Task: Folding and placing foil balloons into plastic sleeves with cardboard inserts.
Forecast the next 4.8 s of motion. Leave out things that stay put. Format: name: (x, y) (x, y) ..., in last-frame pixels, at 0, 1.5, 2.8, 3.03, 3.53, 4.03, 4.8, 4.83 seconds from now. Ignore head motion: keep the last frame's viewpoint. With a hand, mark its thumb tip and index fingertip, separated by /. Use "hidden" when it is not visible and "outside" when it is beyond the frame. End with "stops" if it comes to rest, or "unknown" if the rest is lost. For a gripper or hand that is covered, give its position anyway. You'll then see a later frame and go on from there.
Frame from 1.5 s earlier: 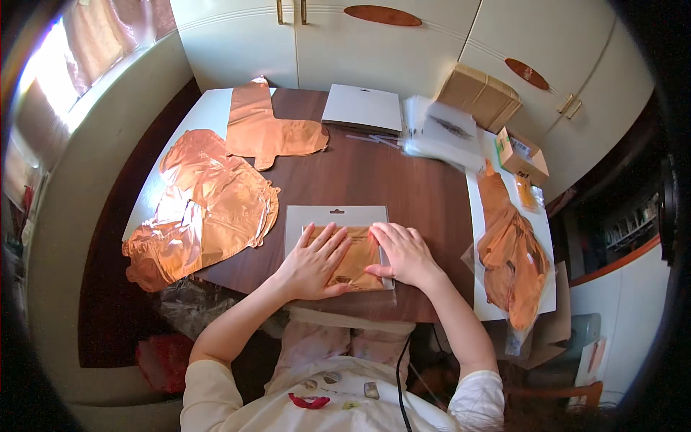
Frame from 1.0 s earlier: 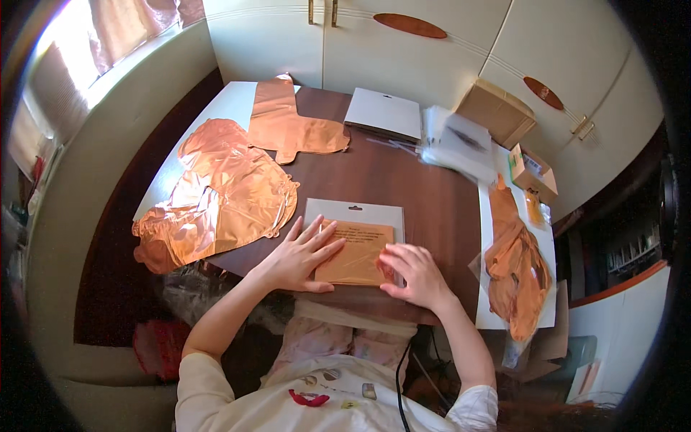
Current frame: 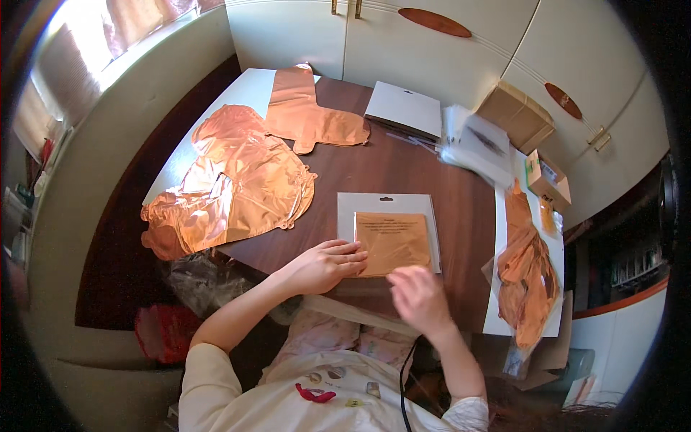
plastic sleeve with card insert and folded balloon: (388, 235) (392, 239) (390, 257) (387, 261) (388, 264) (388, 259) (376, 293) (375, 292)
left hand: (348, 273)/(361, 263) (348, 278)/(364, 267) (330, 313)/(348, 288) (331, 303)/(340, 289) (337, 289)/(335, 288) (379, 320)/(390, 288) (314, 314)/(308, 297) (316, 311)/(313, 298)
right hand: (393, 290)/(392, 276) (345, 300)/(351, 292) (420, 335)/(432, 297) (418, 333)/(429, 305) (425, 306)/(433, 308) (413, 307)/(415, 295) (415, 348)/(413, 341) (409, 347)/(406, 340)

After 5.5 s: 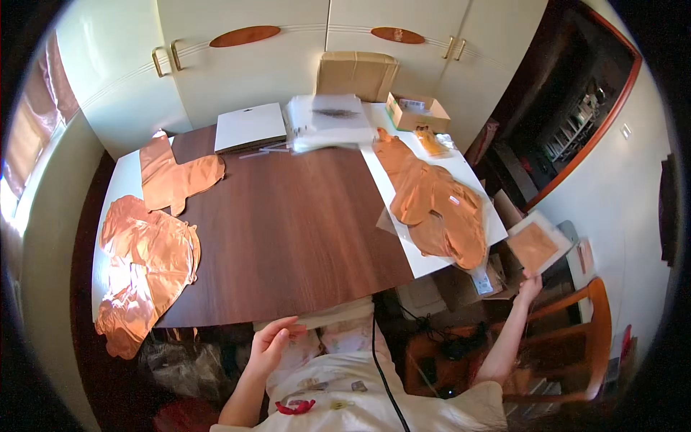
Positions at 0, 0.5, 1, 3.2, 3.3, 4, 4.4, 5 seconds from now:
copper foil letter A balloon: (142, 265) (142, 265) (142, 265) (286, 230) (288, 229) (250, 263) stops
copper foil character balloon with red valve: (402, 171) (402, 171) (402, 171) (402, 171) (402, 171) (405, 218) (310, 126) (308, 254)
clear bag of copper foil balloons: (445, 214) (445, 214) (445, 214) (455, 203) (460, 204) (470, 206) (449, 206) (449, 206)
left hand: (285, 330)/(295, 317) (345, 348)/(345, 329) (218, 361)/(216, 360) (336, 252)/(340, 229) (350, 252)/(352, 228) (387, 254)/(394, 243) (250, 89)/(244, 86) (278, 303)/(283, 291)
right hand: (533, 268)/(528, 268) (391, 308)/(387, 326) (204, 313)/(189, 296) (434, 201)/(428, 195) (443, 199)/(435, 193) (447, 198)/(441, 187) (373, 229)/(375, 203) (343, 278)/(323, 253)

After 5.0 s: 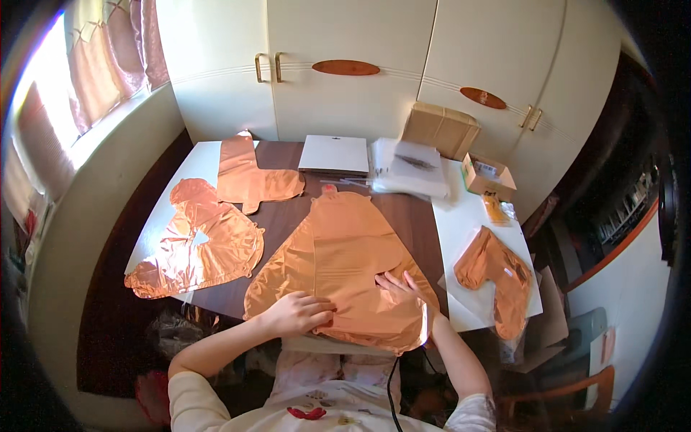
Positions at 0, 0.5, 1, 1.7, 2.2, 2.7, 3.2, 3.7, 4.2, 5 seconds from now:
copper foil character balloon with red valve: (362, 286) (371, 277) (371, 288) (359, 289) (347, 235) stops
left hand: (321, 322)/(330, 312) (337, 285)/(336, 264) (340, 272)/(334, 239) (330, 274)/(328, 240) (257, 220)/(255, 203) (222, 205)/(221, 196) (230, 206)/(225, 194) (227, 203)/(228, 194) (228, 204)/(228, 187) (239, 210)/(235, 194)
right hand: (385, 317)/(374, 289) (402, 296)/(401, 270) (412, 302)/(401, 285) (417, 305)/(405, 289) (299, 225)/(295, 207) (242, 202)/(245, 203) (244, 194)/(244, 193) stops

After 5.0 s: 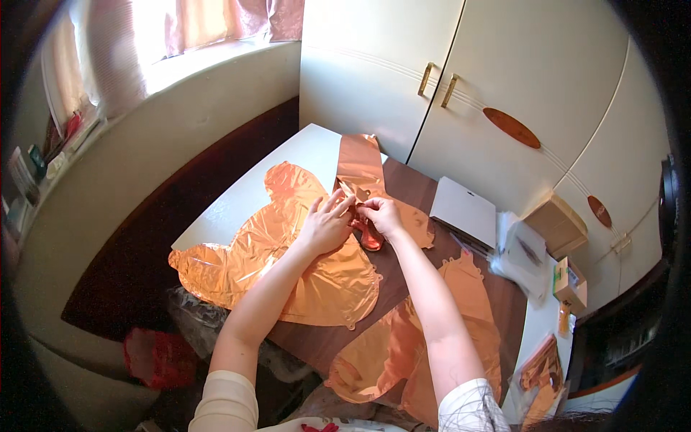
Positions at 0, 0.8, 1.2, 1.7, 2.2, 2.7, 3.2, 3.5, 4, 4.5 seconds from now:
copper foil character balloon with tab: (369, 190) (369, 168) (458, 136) (563, 198) (483, 351) (462, 362) (452, 361) stops
left hand: (349, 229)/(352, 209) (365, 204)/(353, 182) (372, 204)/(362, 179) (368, 180)/(356, 156) (441, 299)/(428, 292) (427, 325)/(440, 301) (430, 327)/(439, 305) (435, 346)/(451, 325) (432, 359)/(454, 329) (432, 362)/(455, 331)
right hand: (359, 207)/(360, 206) (383, 177)/(384, 173) (493, 118)/(492, 122) (602, 204)/(600, 202) (448, 392)/(449, 385) (409, 410)/(412, 402) (475, 344)/(479, 330) (473, 346)/(478, 331) (471, 348)/(475, 334) (474, 342)/(485, 328)

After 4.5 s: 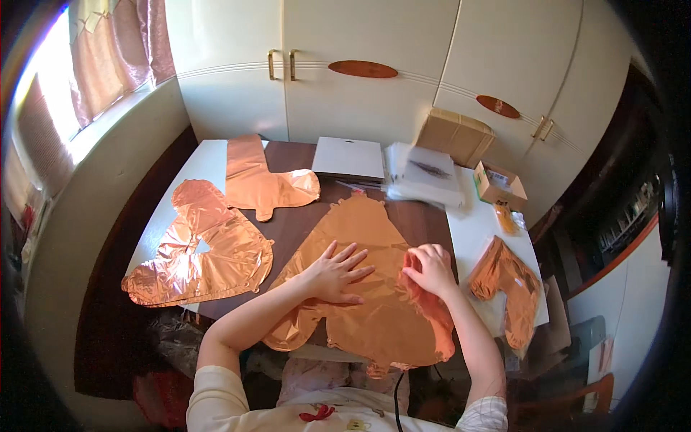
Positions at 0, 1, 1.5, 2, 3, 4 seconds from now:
copper foil character balloon with tab: (383, 297) (383, 301) (382, 301) (382, 302) (384, 304) (389, 314)
left hand: (361, 301)/(373, 265) (360, 302)/(370, 260) (360, 303)/(370, 263) (361, 301)/(368, 262) (364, 311)/(381, 282) (359, 321)/(380, 281)
right hand: (403, 271)/(409, 254) (395, 285)/(390, 262) (391, 270)/(390, 261) (388, 288)/(388, 238) (389, 295)/(387, 238) (408, 367)/(404, 359)

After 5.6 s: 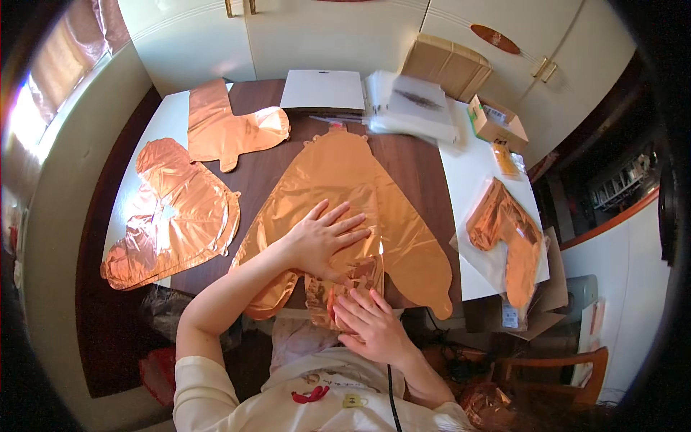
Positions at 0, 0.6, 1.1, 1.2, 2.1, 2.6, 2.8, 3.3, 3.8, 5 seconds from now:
copper foil letter A balloon: (337, 216) (337, 216) (337, 216) (337, 216) (337, 216) (337, 216) (339, 217) (344, 223) (351, 225) (334, 221)
copper foil character balloon with tab: (348, 268) (347, 270) (350, 270) (349, 269) (347, 271) (347, 271) (347, 271) (347, 271) (348, 273) (347, 284)
right hand: (350, 325)/(341, 303) (374, 299)/(381, 264) (386, 314)/(376, 294) (385, 310)/(375, 299) (377, 296)/(379, 271) (382, 282)/(391, 243) (384, 281)/(391, 245) (394, 282)/(401, 244) (441, 278)/(459, 276) (388, 266)/(383, 242)

